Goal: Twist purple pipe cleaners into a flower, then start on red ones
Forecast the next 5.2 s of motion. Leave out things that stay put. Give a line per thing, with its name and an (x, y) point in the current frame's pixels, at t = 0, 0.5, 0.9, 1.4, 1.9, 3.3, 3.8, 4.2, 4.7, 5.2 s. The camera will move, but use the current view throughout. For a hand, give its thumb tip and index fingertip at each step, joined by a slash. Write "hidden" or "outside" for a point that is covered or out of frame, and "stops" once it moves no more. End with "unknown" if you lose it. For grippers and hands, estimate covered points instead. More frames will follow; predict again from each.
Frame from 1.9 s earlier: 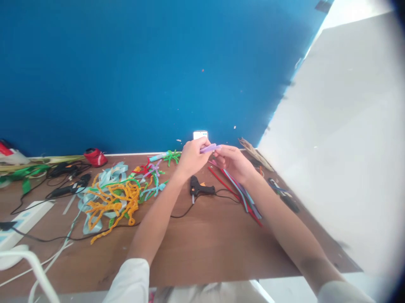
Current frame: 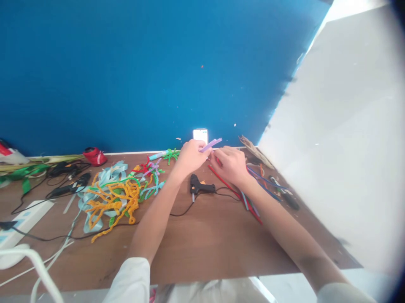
purple pipe cleaner craft: (209, 146) (209, 140) (205, 138) (211, 150) (218, 150) (212, 155) (212, 147) (211, 150) stops
left hand: (210, 148)/(204, 157) (210, 143)/(205, 141) (206, 133)/(198, 139) (212, 144)/(202, 156) (217, 153)/(211, 161) (218, 158)/(216, 159) (220, 146)/(214, 145) (217, 151)/(215, 150) (216, 151)/(213, 152) (214, 151)/(211, 152)
right hand: (211, 154)/(217, 164) (220, 145)/(225, 157) (213, 151)/(219, 163) (216, 146)/(219, 151) (221, 142)/(222, 146) (216, 159)/(214, 149) (215, 153)/(216, 150) (211, 156)/(215, 159) (213, 156)/(219, 161) (213, 149)/(212, 157)

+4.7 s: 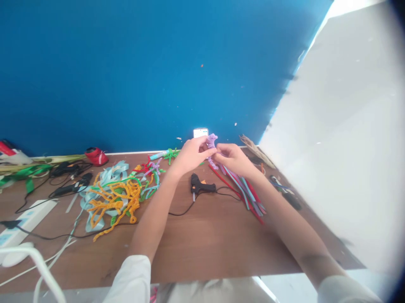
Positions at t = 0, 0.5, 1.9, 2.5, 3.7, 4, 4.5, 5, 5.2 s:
purple pipe cleaner craft: (212, 148) (210, 149) (209, 156) (210, 148) (207, 166) (208, 169) (210, 165) (207, 157) (208, 163)
left hand: (217, 150)/(213, 151) (214, 150)/(211, 151) (216, 162)/(211, 159) (219, 150)/(212, 149) (208, 172)/(193, 184) (206, 182)/(189, 194) (207, 172)/(198, 180) (203, 157)/(202, 164) (206, 163)/(203, 173)
right hand: (214, 155)/(219, 161) (213, 148)/(212, 156) (212, 161)/(216, 165) (215, 154)/(219, 162) (208, 171)/(210, 177) (210, 181)/(219, 195) (208, 168)/(212, 183) (205, 158)/(208, 163) (206, 167)/(211, 169)

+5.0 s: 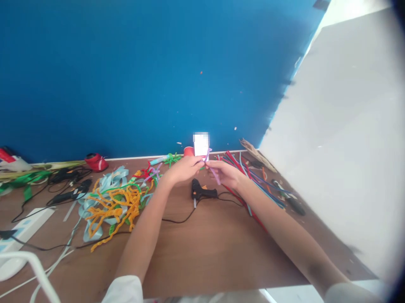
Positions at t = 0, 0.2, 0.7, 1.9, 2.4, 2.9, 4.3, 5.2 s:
purple pipe cleaner craft: (208, 162) (209, 168) (208, 161) (210, 171) (205, 166) (209, 163) (211, 164) (214, 163)
left hand: (204, 163)/(203, 169) (207, 169)/(204, 178) (206, 161)/(203, 172) (203, 176)/(204, 180) (206, 168)/(205, 177) (208, 163)/(203, 173) (211, 169)/(206, 175) (212, 163)/(212, 171)
right hand: (206, 163)/(209, 168) (207, 172)/(213, 175) (210, 165)/(209, 167) (206, 177)/(209, 178) (213, 171)/(210, 175) (227, 146)/(218, 163) (209, 171)/(213, 175) (217, 165)/(216, 169)

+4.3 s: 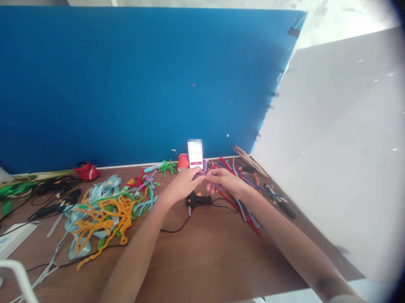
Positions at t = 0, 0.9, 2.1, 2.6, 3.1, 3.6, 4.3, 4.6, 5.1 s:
left hand: (204, 176)/(200, 182) (206, 170)/(206, 178) (205, 172)/(206, 176) (205, 171)/(201, 181) (203, 164)/(199, 175) (206, 169)/(205, 176) (205, 170)/(202, 180) (207, 169)/(203, 179) (206, 168)/(203, 176)
right hand: (203, 177)/(206, 182) (210, 172)/(209, 176) (207, 171)/(209, 178) (209, 177)/(211, 183) (217, 172)/(213, 172) (209, 165)/(207, 173) (209, 174)/(206, 177) (212, 174)/(207, 175) (210, 167)/(209, 176)

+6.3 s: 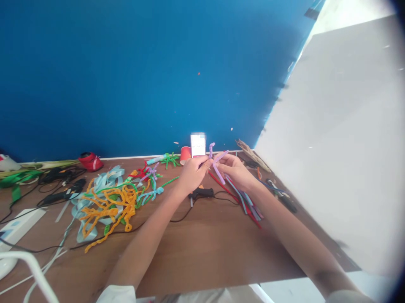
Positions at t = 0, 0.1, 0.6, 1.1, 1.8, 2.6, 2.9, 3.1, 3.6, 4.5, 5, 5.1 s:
left hand: (212, 159)/(207, 172) (213, 159)/(208, 170) (212, 160)/(211, 166) (216, 160)/(210, 171) (212, 157)/(209, 164) (211, 160)/(210, 167) (212, 159)/(210, 166) (211, 158)/(209, 166) (212, 157)/(212, 165) (214, 158)/(213, 166) (217, 159)/(215, 167) (217, 160)/(216, 168)
right hand: (213, 165)/(213, 163) (214, 162)/(214, 164) (213, 162)/(212, 165) (217, 171)/(212, 171) (210, 162)/(207, 165) (210, 166)/(211, 162) (210, 164)/(213, 164) (209, 164)/(212, 166) (210, 163)/(211, 165) (215, 158)/(214, 164) stops

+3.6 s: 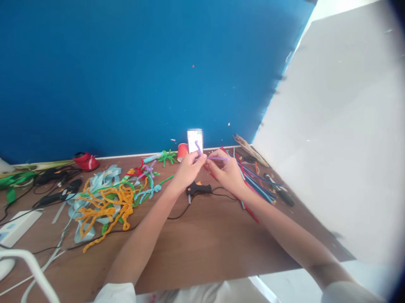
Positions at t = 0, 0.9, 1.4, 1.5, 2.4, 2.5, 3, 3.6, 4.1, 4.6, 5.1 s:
right hand: (206, 161)/(207, 162) (210, 155)/(209, 162) (211, 163)/(210, 162) (210, 163)/(211, 163) (213, 163)/(210, 164) (212, 162)/(208, 171) (210, 159)/(205, 161) (210, 163)/(212, 163) (206, 160)/(206, 162) (210, 162)/(207, 164) (212, 163)/(210, 168)

